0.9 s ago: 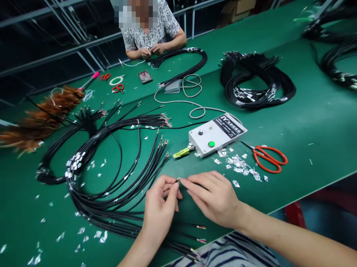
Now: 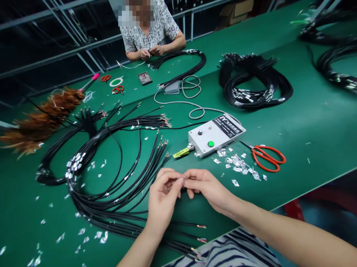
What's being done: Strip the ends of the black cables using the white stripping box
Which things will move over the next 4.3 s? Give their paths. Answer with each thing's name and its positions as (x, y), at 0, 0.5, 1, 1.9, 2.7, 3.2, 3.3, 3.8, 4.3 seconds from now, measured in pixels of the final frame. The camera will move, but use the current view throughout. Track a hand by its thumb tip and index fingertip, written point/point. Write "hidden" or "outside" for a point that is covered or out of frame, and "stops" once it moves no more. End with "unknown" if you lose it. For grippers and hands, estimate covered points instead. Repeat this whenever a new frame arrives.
black cable: (180, 179) (176, 177) (162, 164) (170, 159) (170, 158) (157, 159) hidden hidden hidden
black cable: (186, 224) (186, 224) (186, 224) (186, 224) (186, 224) (186, 224) (186, 224) (183, 214) (173, 177)
left hand: (183, 178)/(184, 180) (177, 175)/(176, 180) (165, 161)/(163, 165) (172, 157)/(172, 161) (171, 157)/(172, 160) (156, 156)/(156, 159) (141, 149)/(141, 152) (169, 169)/(171, 170) (180, 176)/(181, 184)
right hand: (179, 182)/(181, 186) (182, 182)/(182, 173) (187, 153)/(183, 153) (185, 150)/(186, 153) (220, 150)/(214, 151) (215, 157)/(212, 158) (211, 167)/(207, 169) (200, 207)/(200, 213) (190, 177)/(181, 166)

